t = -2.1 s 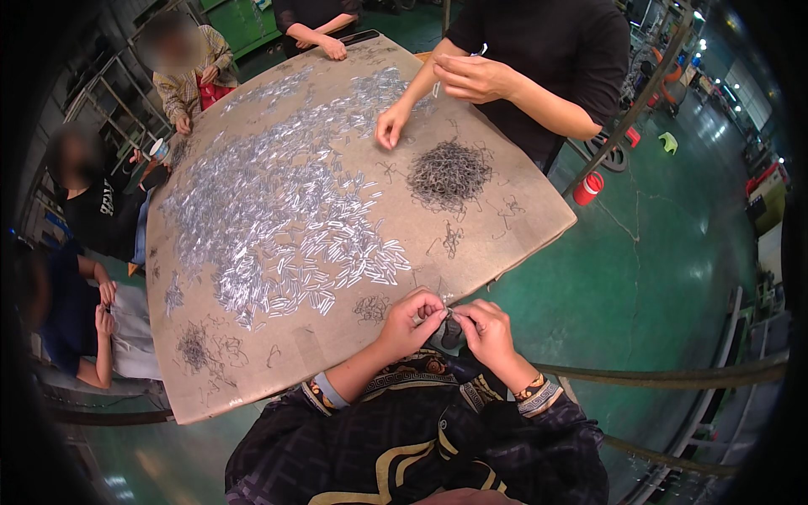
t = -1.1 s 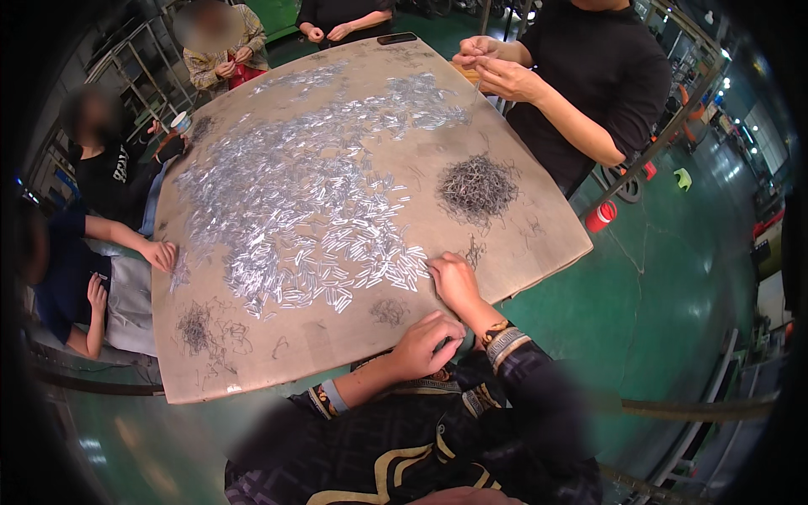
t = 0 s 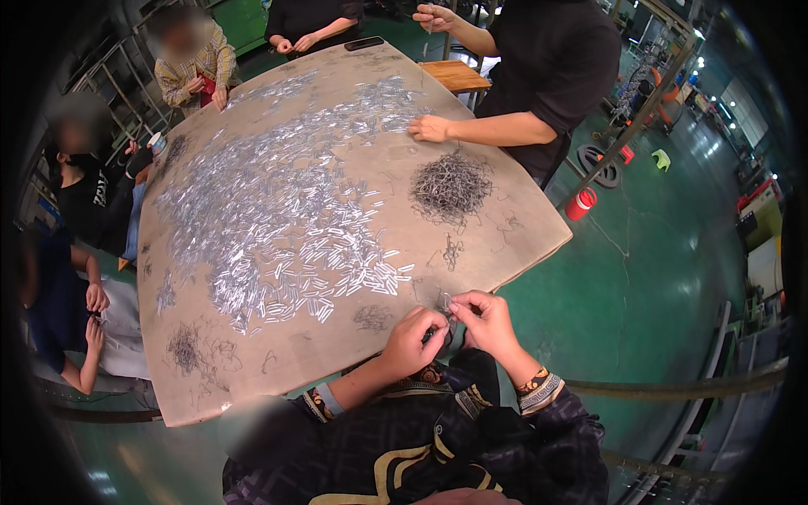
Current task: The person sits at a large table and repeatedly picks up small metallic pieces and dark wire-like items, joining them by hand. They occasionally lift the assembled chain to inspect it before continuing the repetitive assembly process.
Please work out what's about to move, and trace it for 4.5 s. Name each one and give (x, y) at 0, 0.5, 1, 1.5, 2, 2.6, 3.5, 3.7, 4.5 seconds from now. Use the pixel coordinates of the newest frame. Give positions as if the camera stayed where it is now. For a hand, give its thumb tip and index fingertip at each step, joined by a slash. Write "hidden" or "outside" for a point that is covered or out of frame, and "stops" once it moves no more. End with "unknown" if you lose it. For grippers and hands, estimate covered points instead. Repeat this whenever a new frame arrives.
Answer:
long chain of metal links and wire hooks: (448, 323) (450, 322) (452, 328) (452, 325) (445, 323) (446, 325) (447, 343) (447, 342) (452, 329)
left hand: (443, 330)/(441, 326) (442, 332)/(442, 327) (405, 285)/(405, 281) (412, 278)/(411, 275) (437, 318)/(435, 315) (441, 316)/(441, 310) (442, 346)/(440, 342) (442, 346)/(439, 341) (446, 336)/(442, 331)
right hand: (451, 307)/(449, 302) (458, 320)/(457, 317) (457, 322)/(456, 316) (459, 321)/(458, 316) (453, 325)/(452, 320) (451, 326)/(450, 321) (417, 277)/(416, 274) (414, 277)/(414, 274) (456, 318)/(455, 311)

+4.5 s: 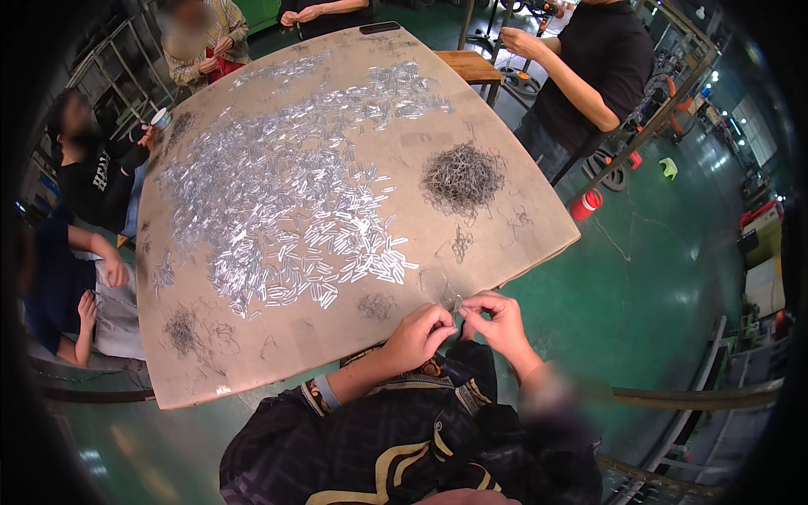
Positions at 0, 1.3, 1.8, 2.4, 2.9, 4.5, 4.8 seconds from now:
long chain of metal links and wire hooks: (457, 322) (456, 326) (458, 323) (462, 322) (461, 325) (568, 328) (627, 346)
left hand: (450, 329)/(447, 324) (452, 334)/(443, 328) (414, 292)/(418, 284) (413, 293)/(410, 287) (448, 304)/(447, 302) unknown
right hand: (462, 312)/(461, 304) (463, 326)/(462, 320) (465, 324)/(465, 318) (470, 322)/(471, 315) (467, 325)/(467, 321) (591, 320)/(597, 320) (656, 332)/(658, 334)

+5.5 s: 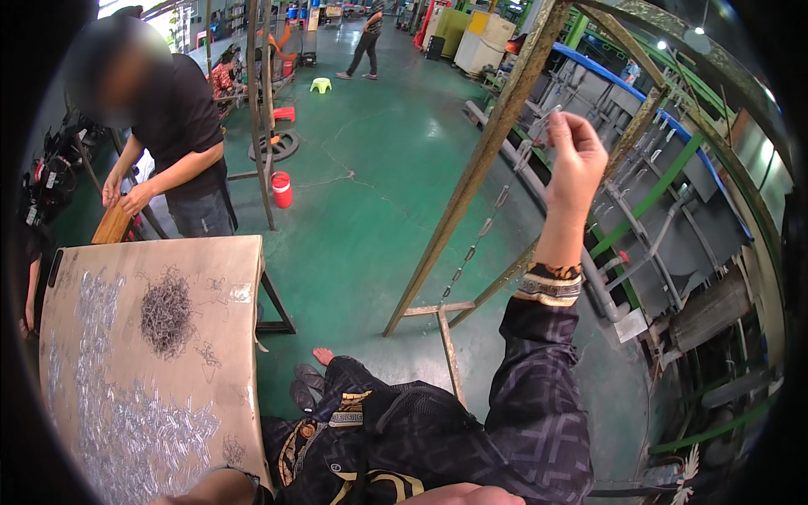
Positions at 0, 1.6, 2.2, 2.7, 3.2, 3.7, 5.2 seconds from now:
left hand: outside outside/(230, 491) (210, 396)/(206, 393) (232, 368)/(229, 369) (189, 411)/(178, 406) (208, 416)/(206, 418) (216, 412)/(215, 412)
right hand: (555, 114)/(552, 116) (660, 68)/(659, 71) (474, 132)/(470, 123) (257, 365)/(259, 359) (242, 404)/(214, 381) (239, 390)/(213, 369) (229, 393)/(225, 392)

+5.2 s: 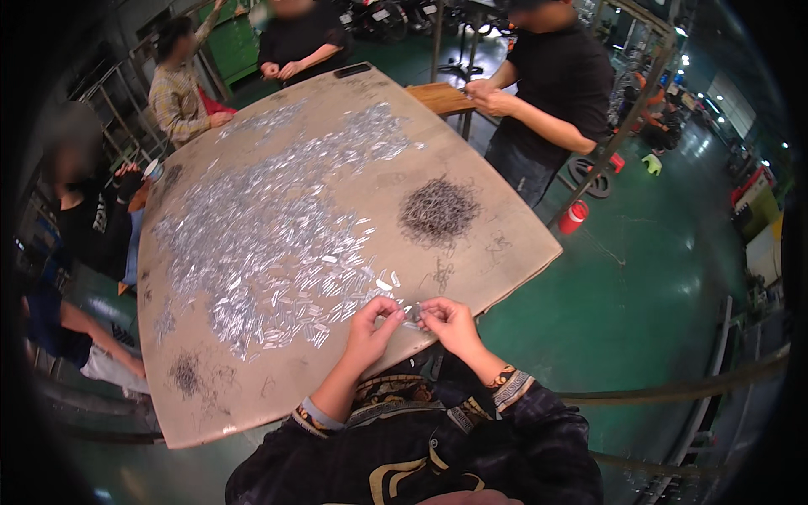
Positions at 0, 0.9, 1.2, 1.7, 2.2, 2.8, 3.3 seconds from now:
short chain of metal link and wire hook: (414, 309) (395, 320) (394, 324) (422, 309) (442, 305) (454, 294) (451, 294)
left hand: (401, 314)/(399, 313) (392, 318)/(388, 316) (388, 321)/(384, 319) (417, 323)/(414, 319) (431, 309)/(430, 306) (434, 281)/(432, 282) (418, 279)/(415, 278)
right hand: (421, 314)/(418, 308) (419, 323)/(420, 317) (416, 328)/(417, 326) (423, 307)/(422, 304) (447, 300)/(447, 297) (459, 297)/(460, 292) (457, 296)/(459, 293)

